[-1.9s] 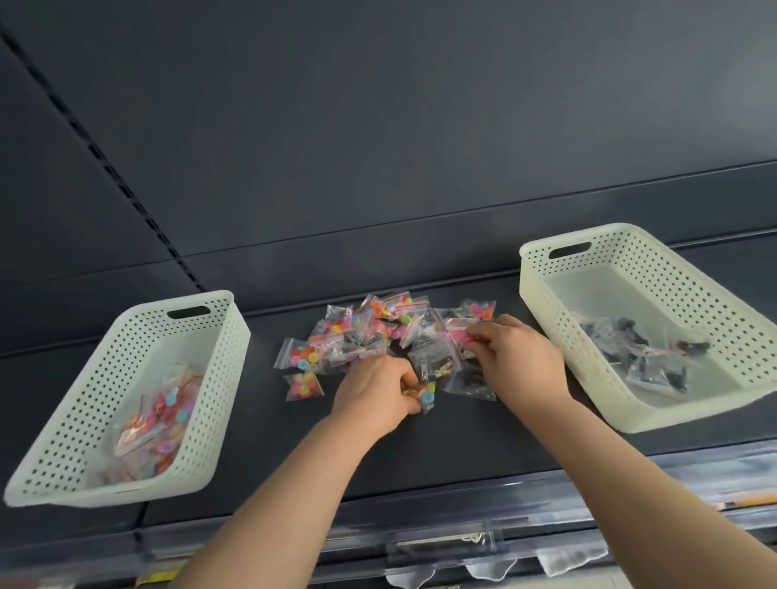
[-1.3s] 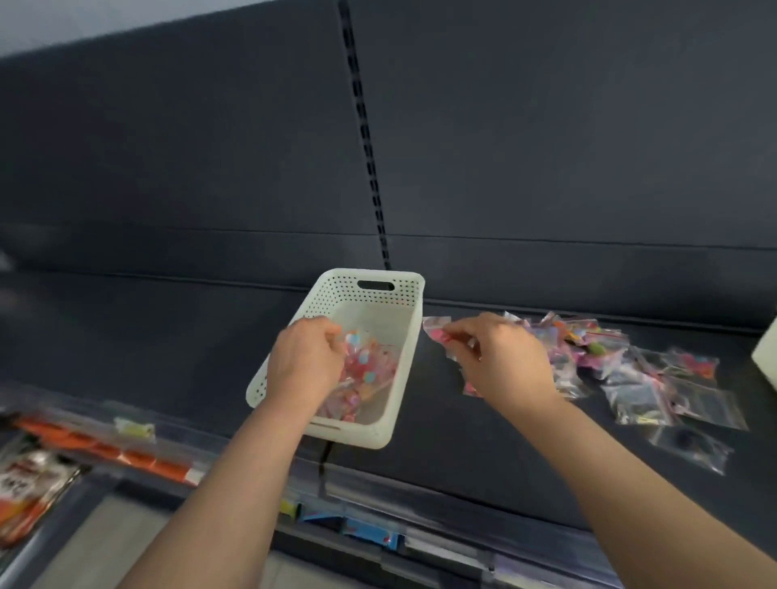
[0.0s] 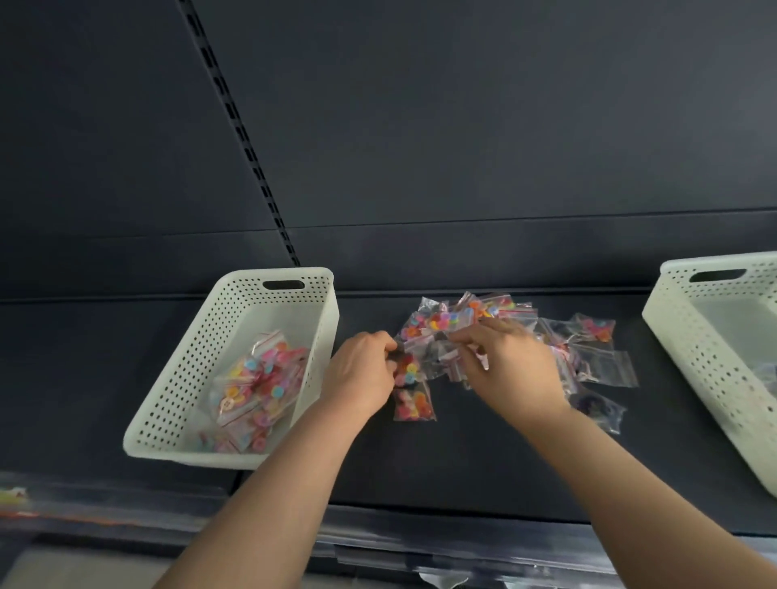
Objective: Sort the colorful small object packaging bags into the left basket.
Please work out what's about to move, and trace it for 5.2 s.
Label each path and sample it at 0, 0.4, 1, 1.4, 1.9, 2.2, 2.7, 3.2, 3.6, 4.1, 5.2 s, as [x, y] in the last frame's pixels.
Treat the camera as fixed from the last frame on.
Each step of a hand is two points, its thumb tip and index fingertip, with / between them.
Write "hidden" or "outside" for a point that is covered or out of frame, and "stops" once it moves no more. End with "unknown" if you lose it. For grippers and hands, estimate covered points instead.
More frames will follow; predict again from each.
small bag of orange and blue buttons: [407, 368] [405, 363] [235, 377] hidden hidden hidden hidden hidden hidden hidden hidden
small bag of pink and orange buttons: [414, 404] [418, 402] [282, 349] hidden hidden hidden hidden hidden hidden hidden hidden
clear bag of black pieces: [599, 410] [599, 410] [599, 410] [599, 410] [585, 405] [577, 403] [667, 355] outside hidden hidden hidden
clear bag of small metal pieces: hidden hidden hidden hidden hidden [462, 329] [585, 337] outside hidden hidden hidden
clear bag of gold clips: [548, 375] [548, 375] [548, 375] [548, 375] [548, 375] [548, 375] [548, 375] [548, 375] [548, 375] [542, 395] [774, 366]
clear zip bag of dark clips: [603, 366] [603, 366] [603, 366] [603, 366] [603, 366] [603, 366] [603, 366] [603, 366] [603, 366] [585, 363] outside
left hand: [395, 358]/[394, 342] [385, 361]/[390, 359] [203, 367]/[210, 354] [312, 323]/[323, 319] [430, 364]/[425, 347] [453, 330]/[457, 319] [562, 325]/[575, 323] outside [559, 357]/[573, 354] [542, 396]/[542, 383] [754, 343]/[773, 342]
right hand: [465, 354]/[453, 348] [421, 399]/[422, 395] [296, 340]/[292, 333] [390, 353]/[370, 350] [548, 404]/[516, 392] [597, 384]/[588, 375] [688, 356]/[681, 358] outside [715, 356]/[687, 342] [594, 373]/[595, 366] outside

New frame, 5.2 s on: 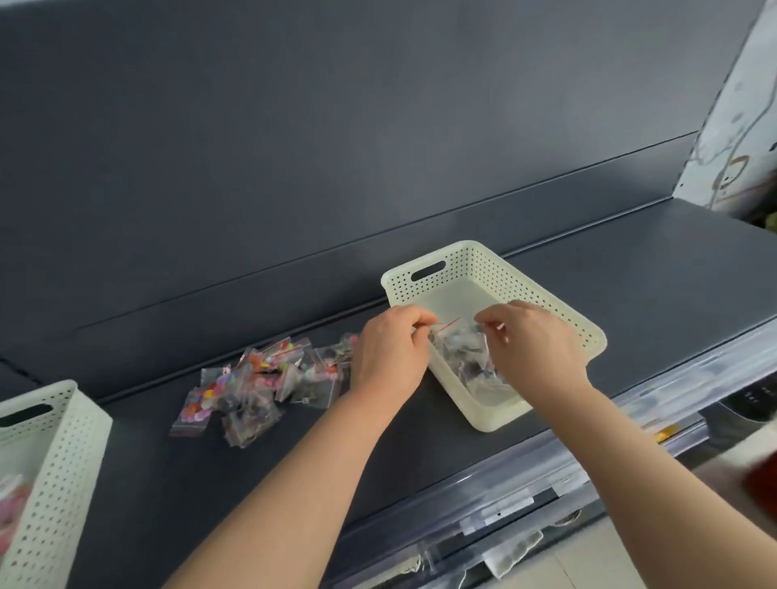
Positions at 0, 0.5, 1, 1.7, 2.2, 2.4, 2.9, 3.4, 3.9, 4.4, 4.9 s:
clear bag of dark buttons: [318, 389] [318, 389] [310, 405] [360, 365] [493, 345] hidden hidden hidden hidden hidden hidden
clear bag of pink and dark beads: hidden hidden [255, 409] [303, 351] [450, 302] [469, 326] [469, 326] hidden hidden hidden hidden
clear bag of dark pieces: hidden hidden hidden hidden hidden hidden hidden [303, 407] [301, 415] [310, 366] [488, 342]
clear bag of pink and metal beads: hidden hidden [237, 449] [237, 449] [237, 449] [237, 449] [237, 449] [237, 449] [238, 448] [244, 402] [444, 319]
left hand: [421, 323]/[435, 317] [272, 404]/[274, 378] [234, 413]/[242, 393] [280, 366]/[287, 357] [440, 301]/[447, 296] [435, 311]/[441, 295] [240, 394]/[253, 379] [223, 417]/[231, 400] [241, 436]/[231, 416] [236, 397]/[241, 402] [426, 312]/[432, 315]
right hand: [496, 316]/[476, 314] [349, 370]/[335, 373] [311, 413]/[317, 414] [356, 359]/[351, 359] [515, 325]/[501, 321] [502, 320]/[487, 313] [334, 362]/[308, 346] [332, 407]/[303, 407] [300, 402]/[304, 400] [320, 381]/[320, 387] [511, 329]/[497, 329]

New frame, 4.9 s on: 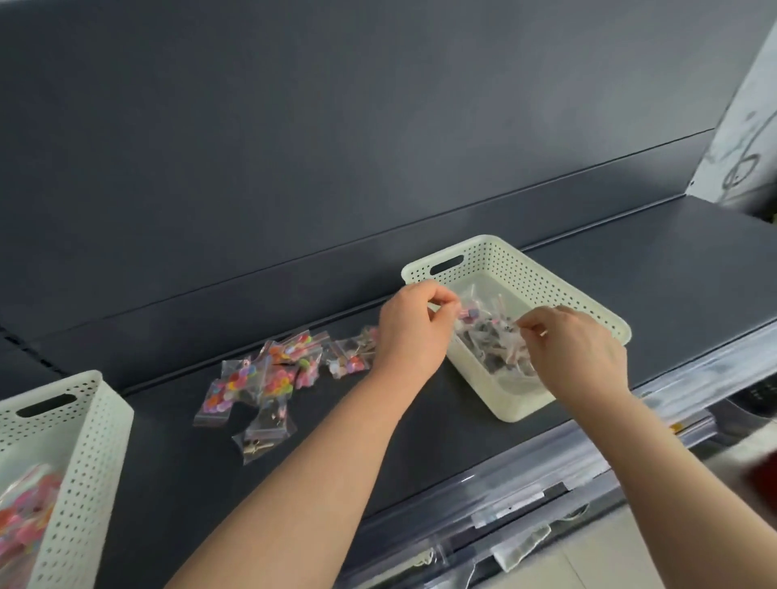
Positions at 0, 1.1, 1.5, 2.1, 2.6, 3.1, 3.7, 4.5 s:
clear bag of pink and metal beads: [469, 311] [476, 329] hidden hidden hidden hidden hidden hidden
small bag of red and orange buttons: hidden [378, 345] [372, 354] [35, 444] hidden hidden hidden hidden
small bag of pink and white buttons: [348, 363] [341, 390] [331, 382] outside hidden hidden hidden hidden
clear bag of metal fittings: hidden [357, 365] [357, 365] [357, 365] [357, 365] [357, 365] [341, 369] [333, 393]
clear bag of brass fittings: [259, 444] [259, 444] [259, 444] [259, 444] [259, 444] [259, 444] [258, 439] [273, 429]
left hand: [451, 303]/[458, 306] [327, 382]/[311, 366] [313, 375]/[312, 378] outside [49, 434]/[70, 421] [263, 412]/[253, 407] [247, 424]/[251, 432] [260, 412]/[270, 415]
right hand: [534, 321]/[519, 321] [370, 356]/[380, 340] [378, 341]/[387, 346] [48, 434]/[63, 432] [158, 424]/[141, 422] [318, 396]/[303, 393] [340, 377]/[351, 364] [340, 390]/[334, 393]

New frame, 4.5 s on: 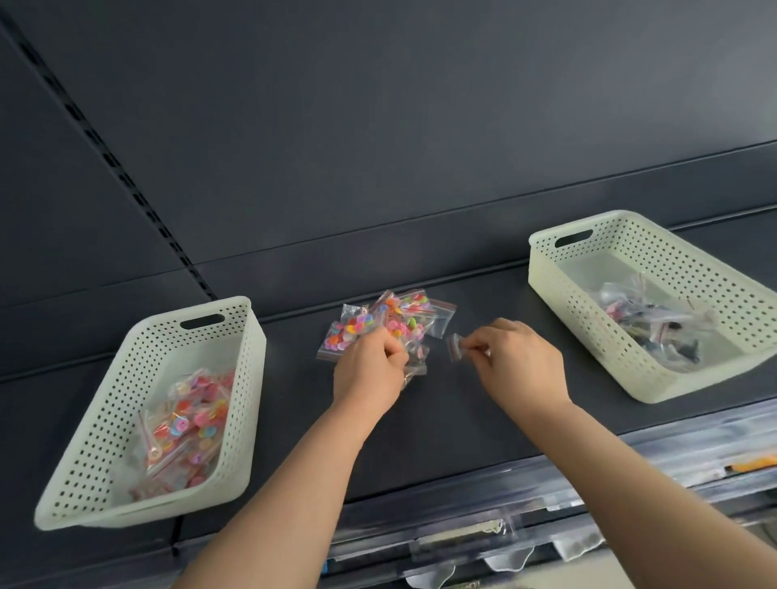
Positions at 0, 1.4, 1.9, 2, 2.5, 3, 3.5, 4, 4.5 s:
small bag of orange and mixed buttons: hidden hidden [390, 309] [390, 309] [403, 316] [337, 300] [176, 396] hidden hidden
small bag of red and green buttons: hidden hidden [416, 301] [416, 301] [430, 322] [395, 313] [193, 345] hidden hidden
small bag of purple and mixed buttons: [335, 341] [335, 341] [335, 341] [335, 341] [335, 341] [335, 341] [335, 341] [335, 341] [348, 329]
small bag of pink and green buttons: hidden hidden hidden [420, 353] [424, 369] [424, 369] [424, 369] [424, 369] [416, 376]
left hand: [391, 352]/[402, 356] [418, 314]/[424, 298] [384, 348]/[395, 323] [393, 365]/[399, 344] [411, 320]/[394, 309] [323, 302]/[331, 294] [130, 394]/[144, 367] [312, 322]/[322, 313] [343, 329]/[343, 329]
right hand: [471, 344]/[463, 346] [488, 312]/[468, 312] [411, 333]/[406, 319] [414, 350]/[419, 339] [446, 330]/[441, 324] [410, 309]/[405, 310] [214, 343]/[214, 346] [377, 323]/[364, 325] [403, 365]/[407, 351]

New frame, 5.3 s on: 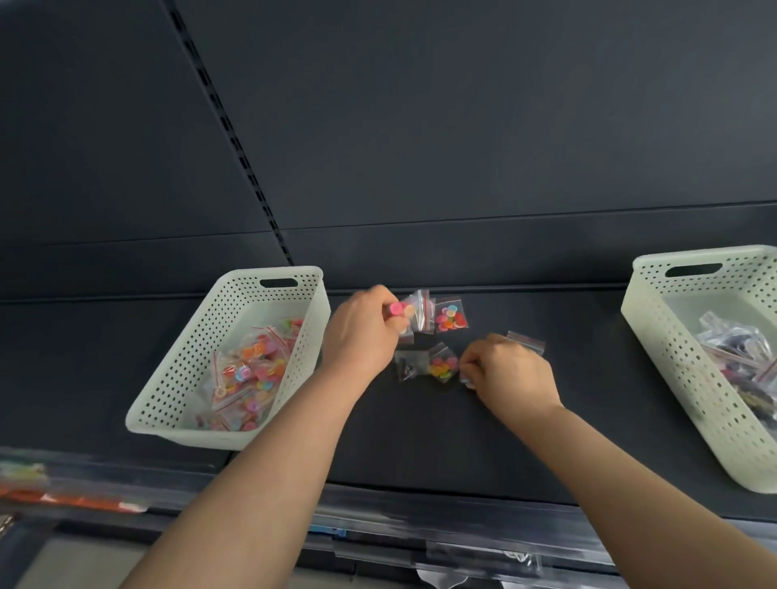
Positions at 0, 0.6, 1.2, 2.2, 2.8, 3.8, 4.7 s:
small bag of purple and mixed buttons: [399, 311] [217, 349] stops
small bag of pink and green buttons: [467, 376] [262, 300] hidden hidden hidden hidden hidden
clear bag of silver pieces: [412, 364] [412, 364] [412, 364] [405, 375] [452, 339] [677, 324] hidden
clear zip bag of black beads: [527, 344] [527, 344] [527, 344] hidden [518, 357] [761, 335] hidden
left hand: [402, 309]/[396, 306] [211, 342]/[191, 332] [282, 302]/[291, 294] [427, 354]/[413, 340] [448, 329]/[461, 324] [703, 294]/[720, 291] [422, 320]/[419, 312]
right hand: [467, 358]/[462, 364] [287, 288]/[284, 293] [358, 304]/[350, 307] [501, 341]/[485, 341] [518, 362]/[527, 361] outside/[769, 307] [503, 324]/[486, 321]

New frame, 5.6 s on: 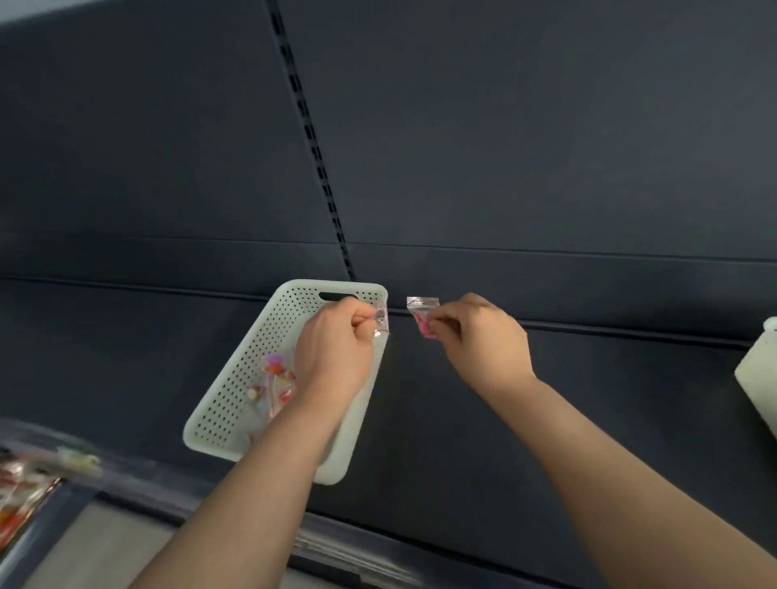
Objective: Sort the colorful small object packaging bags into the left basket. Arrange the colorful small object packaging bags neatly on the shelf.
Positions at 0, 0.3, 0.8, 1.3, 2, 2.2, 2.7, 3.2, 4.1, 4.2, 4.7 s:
white perforated basket of colorful bags: [289, 376] [289, 376] [289, 376] [289, 376] [289, 376] [289, 376] [295, 387] [325, 388] outside outside outside
white perforated basket of dark bags: [761, 370] [761, 370] [761, 370] [761, 370] outside outside [698, 391] [698, 391] hidden hidden hidden
small bag of red and blue buttons: [424, 316] [350, 343] hidden hidden hidden hidden hidden hidden hidden hidden hidden
clear bag of silver charms: [380, 319] [321, 330] [517, 345] outside hidden hidden hidden hidden hidden hidden hidden
left hand: [366, 318]/[375, 310] [308, 326]/[317, 317] [500, 335]/[513, 342] outside [754, 436]/[721, 393] [654, 404]/[624, 356] [289, 382]/[285, 361] [240, 369]/[251, 356] outside outside outside
right hand: [437, 319]/[428, 327] [364, 322]/[353, 314] [606, 393]/[586, 395] outside outside [730, 479]/[736, 481] [383, 396]/[385, 379] [387, 382]/[387, 376] [183, 530]/[173, 513] [118, 587]/[112, 568] outside

